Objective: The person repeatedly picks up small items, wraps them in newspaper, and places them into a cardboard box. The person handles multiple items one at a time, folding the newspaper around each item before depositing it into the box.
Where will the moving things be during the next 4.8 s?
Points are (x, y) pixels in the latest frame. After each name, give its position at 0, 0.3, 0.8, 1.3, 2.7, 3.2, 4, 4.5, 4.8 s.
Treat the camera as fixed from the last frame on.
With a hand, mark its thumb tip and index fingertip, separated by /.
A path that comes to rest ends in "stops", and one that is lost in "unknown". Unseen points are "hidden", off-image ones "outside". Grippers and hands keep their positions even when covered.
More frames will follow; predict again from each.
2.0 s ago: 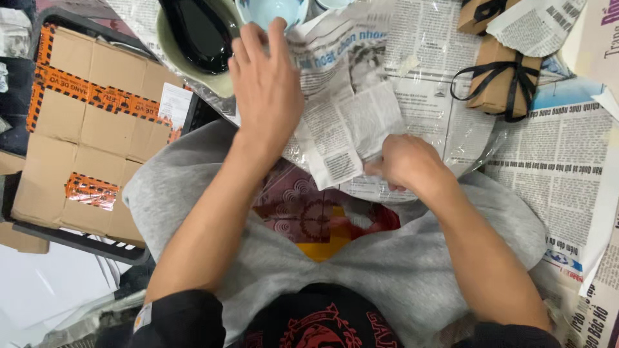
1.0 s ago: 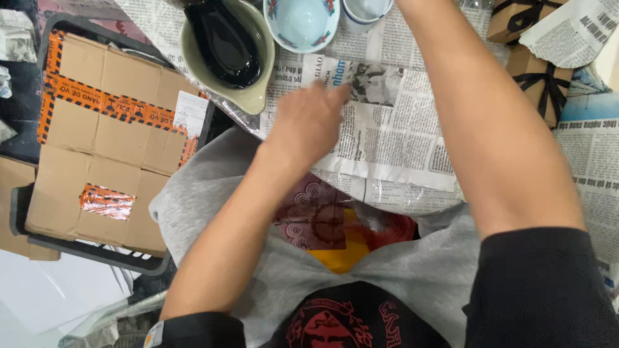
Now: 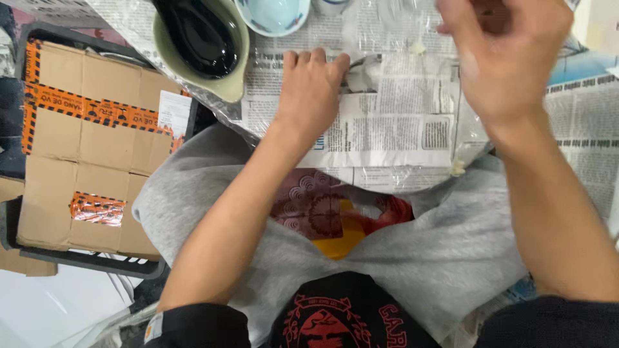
newspaper sheet with a photo: (385, 114) (381, 99) (354, 84) (367, 86) (362, 84) (366, 91) (389, 118) (377, 95) (405, 90)
small clear glass: (486, 17) (465, 91) (370, 128) (346, 134) (356, 135) (356, 141) (364, 140) hidden hidden
left hand: (327, 89)/(339, 73) (328, 82)/(343, 78) (311, 132)/(312, 114) (315, 153)/(317, 117) (334, 140)/(320, 115) (338, 147)/(317, 95) (365, 162)/(362, 120) (347, 115)/(349, 92) (372, 124)/(376, 99)
right hand: outside (494, 65)/(491, 57) (357, 144)/(354, 112) (343, 149)/(344, 124) (393, 127)/(381, 111) (376, 152)/(373, 127) (393, 148)/(390, 137) (422, 139)/(434, 66) (411, 144)/(427, 60)

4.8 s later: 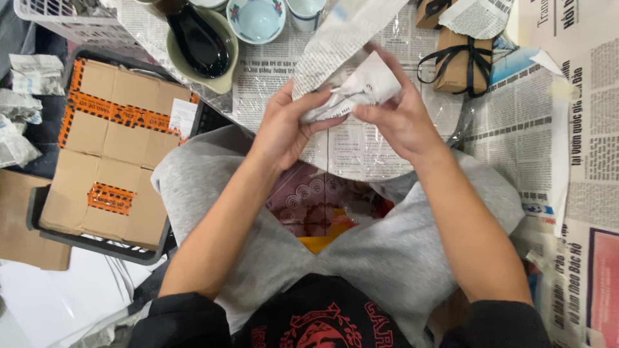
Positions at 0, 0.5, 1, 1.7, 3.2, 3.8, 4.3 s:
newspaper sheet with a photo: (348, 70) (359, 76) (377, 116) (362, 102) (356, 91) (335, 92) (350, 86)
left hand: (324, 98)/(330, 81) (323, 94)/(333, 82) (350, 118)/(342, 80) (326, 99)/(330, 89) (350, 120)/(353, 94) (330, 93)/(342, 84) (347, 104)/(350, 90)
right hand: (357, 113)/(367, 49) (354, 83)/(355, 65) (366, 76)/(361, 79) (374, 86)/(371, 72) (368, 100)/(368, 81) (353, 114)/(353, 72) (361, 89)/(358, 90)

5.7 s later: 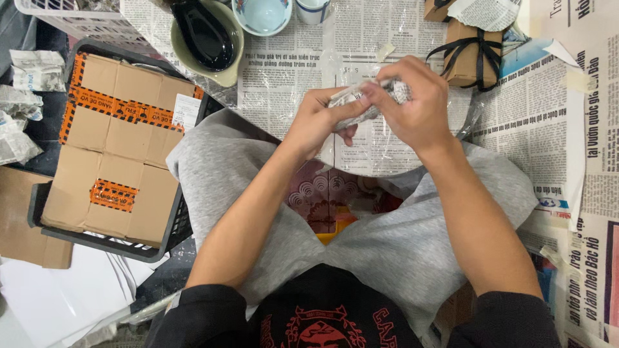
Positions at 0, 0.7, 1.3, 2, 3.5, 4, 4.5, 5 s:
newspaper sheet with a photo: (366, 100) (361, 124) (369, 100) (360, 127) (366, 125) (362, 122) stops
left hand: (368, 102)/(374, 104) (371, 146)/(356, 153) (376, 128)/(368, 132) (373, 149)/(367, 140) (378, 152)/(367, 152) (368, 148)/(366, 137) (367, 145)/(365, 130) (375, 132)/(375, 125)
right hand: (365, 87)/(379, 84) (350, 97)/(360, 80) (360, 104)/(364, 61) (346, 99)/(364, 109) (349, 100)/(358, 93) (345, 102)/(351, 80) (331, 127)/(321, 90) (364, 106)/(356, 71)

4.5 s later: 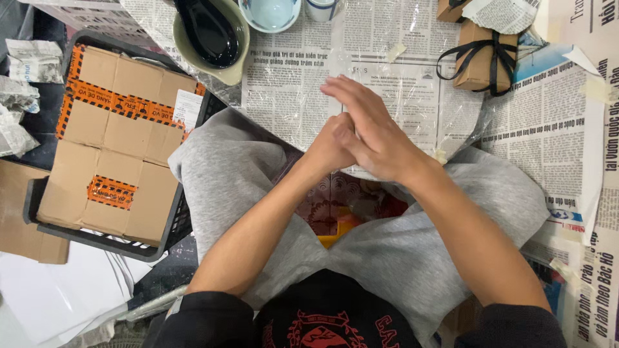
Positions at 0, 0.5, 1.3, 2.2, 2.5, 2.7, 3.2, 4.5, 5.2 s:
newspaper sheet with a photo: (365, 123) (363, 125) (356, 124) (335, 113) (338, 114) (334, 111) (336, 119) (361, 130) (352, 137)
left hand: (371, 145)/(369, 129) (380, 132)/(380, 125) (380, 134)/(385, 122) (364, 110)/(367, 107) (351, 129)/(356, 118) (351, 123)/(352, 113) (353, 126)/(353, 120) (361, 142)/(359, 129) (371, 149)/(366, 137)
right hand: (336, 128)/(326, 89) (370, 107)/(362, 70) (365, 119)/(360, 112) (349, 144)/(328, 130) (344, 130)/(342, 112) (341, 130)/(336, 104) (342, 133)/(333, 117) (372, 113)/(369, 103) (359, 146)/(360, 134)

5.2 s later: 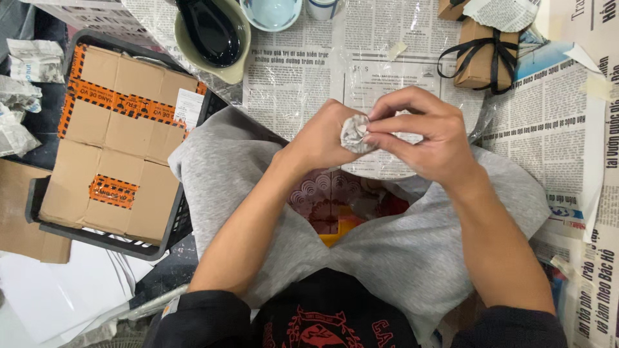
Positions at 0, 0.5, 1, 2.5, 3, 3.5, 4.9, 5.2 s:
newspaper sheet with a photo: (357, 133) (366, 146) (354, 112) (366, 42) hidden hidden hidden hidden
flattened cardboard with orange tape: (121, 145) (121, 145) (121, 145) (121, 145) (121, 145) (121, 145) (128, 160) (130, 160)
left hand: (376, 146)/(370, 134) (393, 164)/(383, 149) (366, 128)/(369, 114) (361, 62)/outside (378, 51)/outside (378, 64)/(368, 13) (159, 225)/(140, 241) (168, 220)/(142, 240)
right hand: (364, 143)/(365, 130) (364, 138)/(372, 135) (352, 136)/(355, 108) (373, 45)/(366, 27) unknown

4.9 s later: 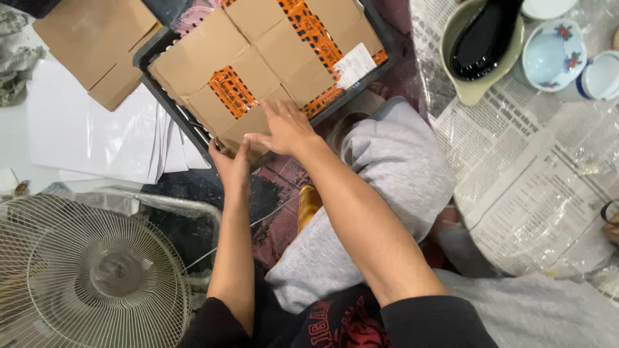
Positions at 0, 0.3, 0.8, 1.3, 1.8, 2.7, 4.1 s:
flattened cardboard with orange tape: (266, 60) (264, 60) (315, 61) (310, 60) (289, 52) (261, 67) (459, 134)
folded newspaper piece: hidden hidden hidden (255, 80) (237, 99) (198, 126) outside
left hand: (248, 140)/(213, 137) (255, 139)/(214, 137) (304, 143)/(287, 120) (249, 117)/(235, 110) (240, 109)/(230, 103) (193, 159)/(178, 154) (601, 182)/outside
right hand: (249, 140)/(267, 98) (246, 141)/(268, 97) (268, 108)/(271, 62) (294, 93)/(285, 63) (260, 121)/(255, 67) (249, 156)/(255, 121) outside

